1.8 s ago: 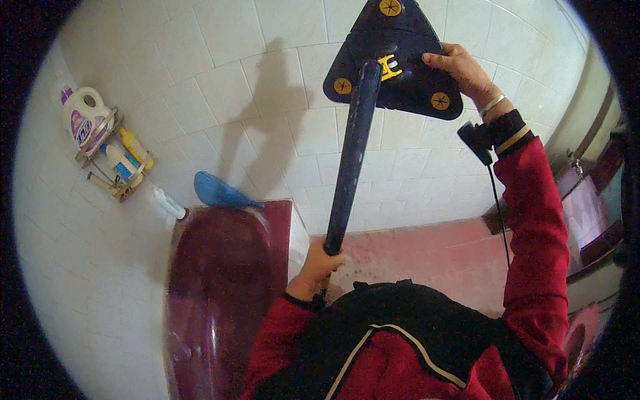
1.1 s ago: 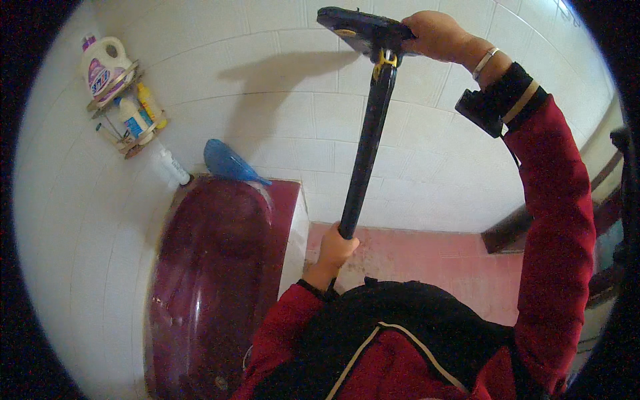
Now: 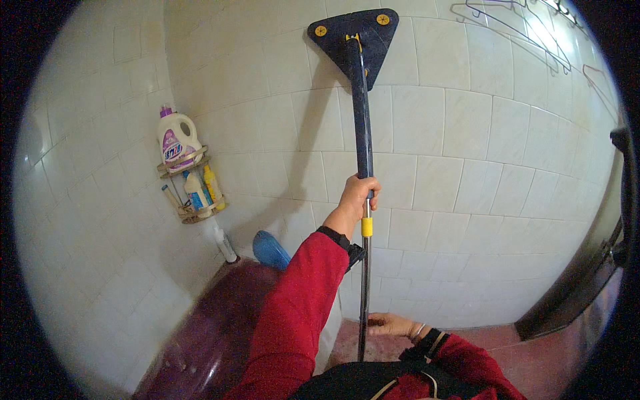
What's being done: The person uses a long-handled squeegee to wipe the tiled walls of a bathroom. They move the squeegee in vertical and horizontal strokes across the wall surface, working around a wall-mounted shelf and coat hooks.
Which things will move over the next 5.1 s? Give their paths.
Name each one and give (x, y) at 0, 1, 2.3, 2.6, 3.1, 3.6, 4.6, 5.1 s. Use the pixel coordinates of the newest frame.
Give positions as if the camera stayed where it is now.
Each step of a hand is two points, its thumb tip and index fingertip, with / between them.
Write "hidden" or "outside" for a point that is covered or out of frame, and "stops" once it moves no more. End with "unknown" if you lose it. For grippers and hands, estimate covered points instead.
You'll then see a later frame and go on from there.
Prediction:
long-handled squeegee mop with black triangular head: (367, 215) (351, 149) (306, 16) (354, 62) outside outside (221, 13) outside
left hand: (379, 185)/(373, 186) (342, 322)/(349, 318) (324, 220)/(329, 246) (329, 321)/(333, 328) (460, 185)/(468, 204) (474, 171)/(468, 163) (278, 189)/(283, 187) (433, 197)/(428, 189)
right hand: (369, 332)/(361, 316) (335, 214)/(341, 231) (318, 55)/(335, 20) (335, 181)/(362, 137) outside outside (252, 26)/(260, 10) outside

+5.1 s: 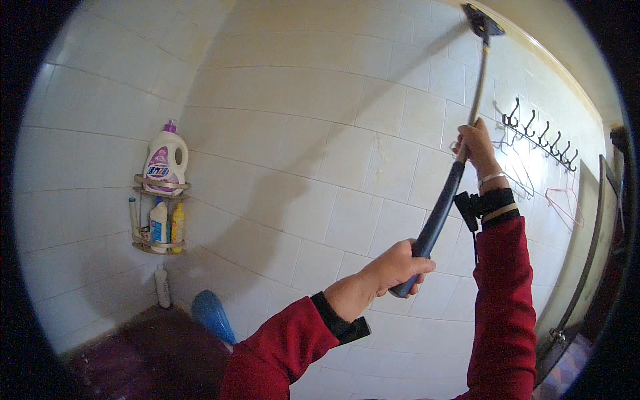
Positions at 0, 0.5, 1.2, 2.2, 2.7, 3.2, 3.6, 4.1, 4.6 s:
long-handled squeegee mop with black triangular head: (473, 118) (413, 114) (262, 119) (389, 133) (254, 101) (345, 113) (299, 91) (204, 114) (274, 108)
left hand: (433, 267)/(425, 263) (354, 291)/(354, 277) (274, 313)/(277, 306) (326, 317)/(319, 309) (260, 278)/(256, 268) (266, 274)/(268, 260) (249, 250)/(246, 239) (210, 268)/(208, 260) (212, 285)/(213, 272)
right hand: (461, 127)/(468, 123) (403, 122)/(414, 120) (268, 140)/(274, 128) (376, 146)/(386, 144) (258, 117)/(269, 114) (344, 121)/(351, 120) (298, 98)/(305, 97) (209, 124)/(217, 119) (274, 125)/(283, 120)

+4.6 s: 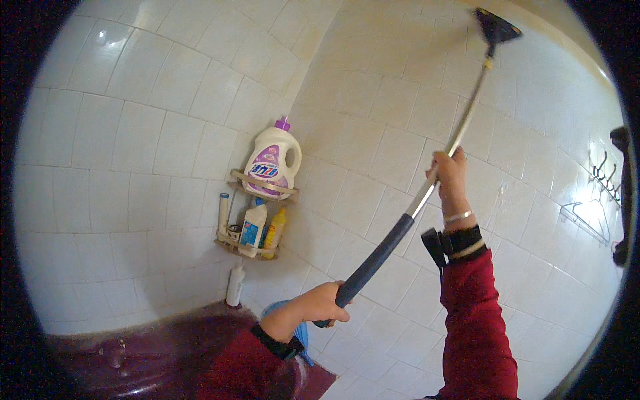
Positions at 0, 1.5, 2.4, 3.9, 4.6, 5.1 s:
long-handled squeegee mop with black triangular head: (455, 142) (295, 211) (321, 109) (345, 108) (318, 255) (372, 164)
left hand: (351, 319)/(349, 303) (270, 397)/(256, 376) (283, 265)/(277, 260) (291, 281)/(286, 274) outside (311, 356)/(305, 352)
right hand: (437, 155)/(444, 150) (269, 279)/(275, 268) (304, 105)/(307, 107) (325, 108)/(326, 108) (287, 328)/(290, 329) (351, 184)/(355, 182)

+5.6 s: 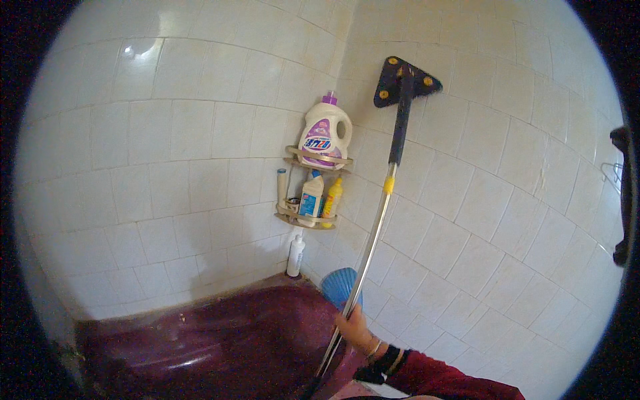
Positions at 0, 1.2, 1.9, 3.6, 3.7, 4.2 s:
long-handled squeegee mop with black triangular head: (374, 235) (341, 241) (315, 290) (319, 312) stops
left hand: (321, 388)/(318, 385) outside outside (291, 372)/(284, 370) (291, 371)/(283, 369) (292, 365)/(282, 363)
right hand: (339, 314)/(347, 304) (335, 239)/(332, 237) (310, 272)/(311, 280) (439, 214)/(440, 194) (437, 213)/(439, 193) (427, 195)/(427, 188)

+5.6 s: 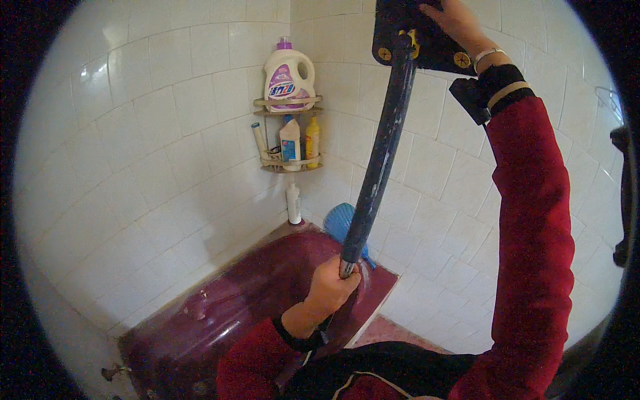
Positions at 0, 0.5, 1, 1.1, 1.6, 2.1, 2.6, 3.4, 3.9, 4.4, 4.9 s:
long-handled squeegee mop with black triangular head: (368, 200) (398, 177) (414, 151) (412, 145) (406, 89) (409, 67) (424, 129) (451, 181) (474, 56) (484, 183) (542, 113)
left hand: (358, 272)/(353, 271) (401, 183)/(397, 182) (428, 129)/(416, 125) (432, 127)/(415, 121) (341, 302)/(340, 297) (360, 276)/(358, 283) (346, 328)/(347, 317) (358, 331)/(352, 332) (401, 265)/(395, 267) (356, 345)/(350, 345) (412, 309)/(402, 310)
right hand: (441, 5)/outside (433, 152)/(439, 137) (355, 283)/(352, 284) (352, 275)/(352, 282) (372, 175)/(371, 193) (381, 111)/(385, 126) (388, 190)/(398, 179) (391, 258)/(397, 249) (461, 63)/(465, 67) (422, 256)/(433, 243) (513, 152)/(518, 150)

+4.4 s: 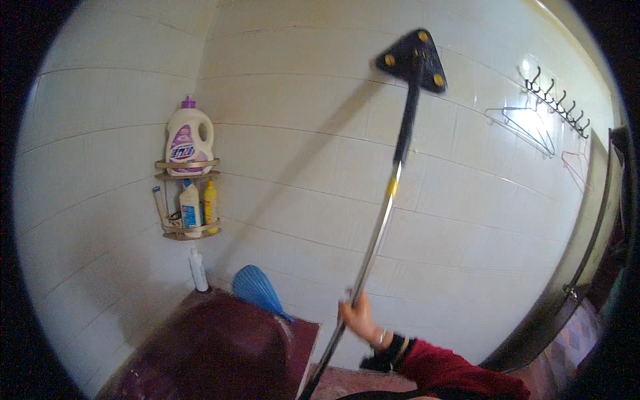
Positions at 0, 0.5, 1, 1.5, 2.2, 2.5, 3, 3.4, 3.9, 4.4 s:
long-handled squeegee mop with black triangular head: (383, 220) (432, 148) (466, 139) (358, 101) (411, 127) (435, 120) (280, 104) (250, 108) (277, 65) (226, 87)
left hand: (309, 395)/(303, 397) (349, 347)/(339, 351) (360, 319)/(350, 314) (354, 303)/(341, 301) (325, 327)/(319, 318) (296, 291)/(292, 280) (308, 291)/(303, 292) (290, 299)/(286, 298) (240, 246)/(232, 242) (269, 267)/(258, 261)
right hand: (342, 297)/(349, 284) (407, 188)/(412, 185) (445, 156)/(447, 153) (347, 116)/(354, 113) (390, 149)/(395, 144) (416, 132)/(419, 132) (277, 119)/(286, 113) (249, 120)/(256, 116) (271, 67)/(278, 67) (224, 96)/(228, 96)

